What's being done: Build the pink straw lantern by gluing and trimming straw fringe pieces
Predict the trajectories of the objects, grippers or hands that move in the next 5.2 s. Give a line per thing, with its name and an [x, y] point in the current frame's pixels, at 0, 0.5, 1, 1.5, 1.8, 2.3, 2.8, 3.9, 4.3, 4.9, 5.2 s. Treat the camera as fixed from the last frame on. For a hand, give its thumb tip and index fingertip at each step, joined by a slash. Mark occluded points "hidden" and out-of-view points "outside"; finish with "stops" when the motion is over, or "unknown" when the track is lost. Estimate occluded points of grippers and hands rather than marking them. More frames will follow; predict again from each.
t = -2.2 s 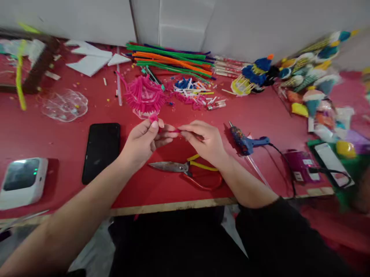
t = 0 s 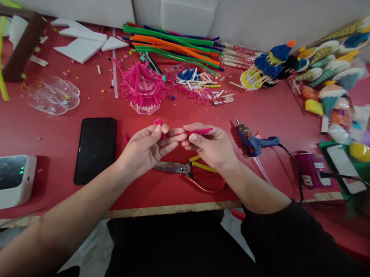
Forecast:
scissors with yellow and red handles: [187, 168] [187, 168] [187, 168] [187, 168] [187, 168] [187, 168] [187, 168] [187, 170] [201, 163] [216, 163] [215, 162]
bunch of short pink fringe pieces: [158, 123] [151, 121] [156, 124] [174, 138] [176, 141] [168, 134] [170, 135] [156, 126] [155, 125] [176, 141] [176, 143]
long folded pink strip: [199, 132] [198, 129] [196, 128] [190, 139] [189, 139] [176, 129] [175, 125] [161, 116] [161, 115] [183, 133] [184, 135]
left hand: [163, 128]/[165, 134] [156, 124]/[161, 129] [164, 124]/[165, 134] [184, 140]/[182, 150] [184, 144]/[184, 154] [174, 140]/[173, 148] [181, 140]/[185, 142] [162, 128]/[164, 141] [161, 128]/[163, 140] [181, 146]/[176, 157] [181, 147]/[177, 157]
right hand: [187, 137]/[183, 129] [186, 130]/[187, 133] [184, 128]/[190, 136] [174, 147]/[178, 147] [173, 148]/[180, 150] [171, 154]/[182, 131] [176, 147]/[165, 136] [196, 168]/[199, 163] [206, 172]/[210, 164] [206, 178]/[227, 176] [205, 179]/[230, 174]

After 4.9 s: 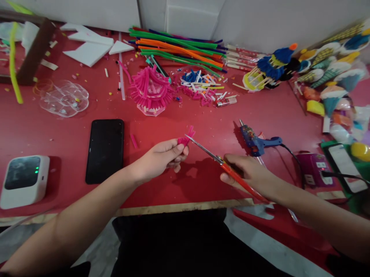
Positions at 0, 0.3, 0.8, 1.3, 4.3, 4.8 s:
pink fringed lantern: [150, 91] [150, 91] [150, 91] [150, 91] [150, 83] [157, 97]
scissors with yellow and red handles: [222, 162] [221, 161] [221, 159] [223, 150] [208, 145] [208, 145]
bunch of short pink fringe pieces: [183, 141] [183, 143] [183, 143] [177, 133] [166, 153] [166, 153]
left hand: [188, 146]/[184, 156] [188, 146]/[184, 157] [186, 147]/[184, 156] [179, 136]/[180, 147] [168, 106]/[136, 71] unknown
right hand: [212, 177]/[232, 175] [211, 178]/[235, 173] [213, 172]/[235, 170] [214, 164]/[230, 162] unknown

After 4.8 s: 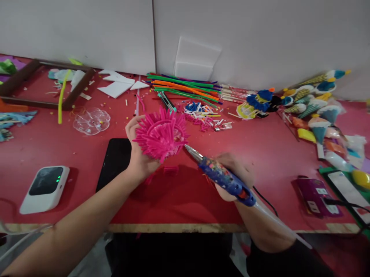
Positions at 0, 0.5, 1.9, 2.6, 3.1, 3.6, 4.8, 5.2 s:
pink fringed lantern: [167, 124] [172, 133] [186, 146] [184, 146] [183, 145] [181, 142] [176, 137] [181, 141]
blue hot glue gun: hidden [234, 179] [233, 164] [230, 170] [229, 174] [231, 175] [239, 168] [237, 167]

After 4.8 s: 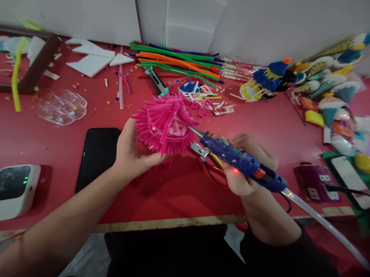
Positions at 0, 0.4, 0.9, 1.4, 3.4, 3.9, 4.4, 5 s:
pink fringed lantern: [165, 125] [172, 130] [177, 135] [175, 132] hidden [163, 120] stops
blue hot glue gun: [240, 160] [237, 159] [239, 156] [238, 156] [234, 165] stops
left hand: [169, 154]/[153, 121] [171, 155]/[161, 129] [176, 156]/[165, 134] [174, 156]/[164, 131] unknown
right hand: [227, 158]/[230, 164] [224, 158]/[223, 154] [227, 157]/[228, 161] [227, 158]/[233, 163] [227, 162]/[227, 166] [226, 165]/[220, 161] stops

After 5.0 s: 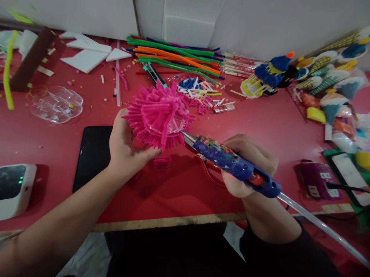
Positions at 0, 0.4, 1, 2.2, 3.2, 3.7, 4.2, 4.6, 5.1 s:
pink fringed lantern: [159, 117] [156, 115] [155, 116] [134, 101] [158, 118] [159, 119] [160, 122] [167, 125] [166, 125]
blue hot glue gun: [233, 164] [230, 163] [246, 138] [262, 146] stops
single short pink fringe piece: hidden hidden hidden [171, 155] [229, 122] [215, 117] [204, 121] [191, 129] [186, 127]
left hand: [172, 154]/[145, 118] [169, 151]/[140, 114] [157, 152]/[144, 125] [154, 124]/[140, 111] [171, 142]/[151, 112] [171, 146]/[151, 110] [175, 147]/[154, 112] [168, 148]/[157, 117] [167, 146]/[157, 117]
right hand: [227, 161]/[221, 161] [224, 162]/[219, 161] [260, 141]/[246, 132] [171, 154]/[166, 155] [225, 120]/[218, 126] [211, 124]/[211, 112] [204, 126]/[207, 124] [196, 132]/[197, 133] [189, 136]/[191, 132]

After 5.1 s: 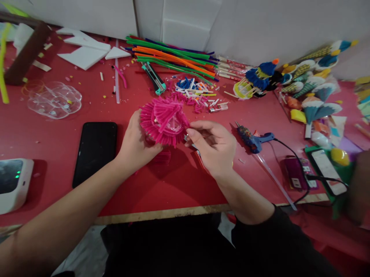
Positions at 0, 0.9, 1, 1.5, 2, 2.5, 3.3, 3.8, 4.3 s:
left hand: [166, 142]/[156, 114] [166, 145]/[157, 116] [166, 144]/[158, 116] [167, 140]/[162, 117] [169, 143]/[163, 116] [170, 143]/[163, 115] [175, 150]/[161, 111] stops
right hand: [188, 131]/[190, 128] [193, 133]/[189, 134] [192, 132]/[191, 135] [192, 133]/[191, 134] [193, 133]/[192, 136] [196, 134]/[190, 136] [194, 136]/[187, 131] [192, 136]/[187, 133] [194, 139]/[184, 135]

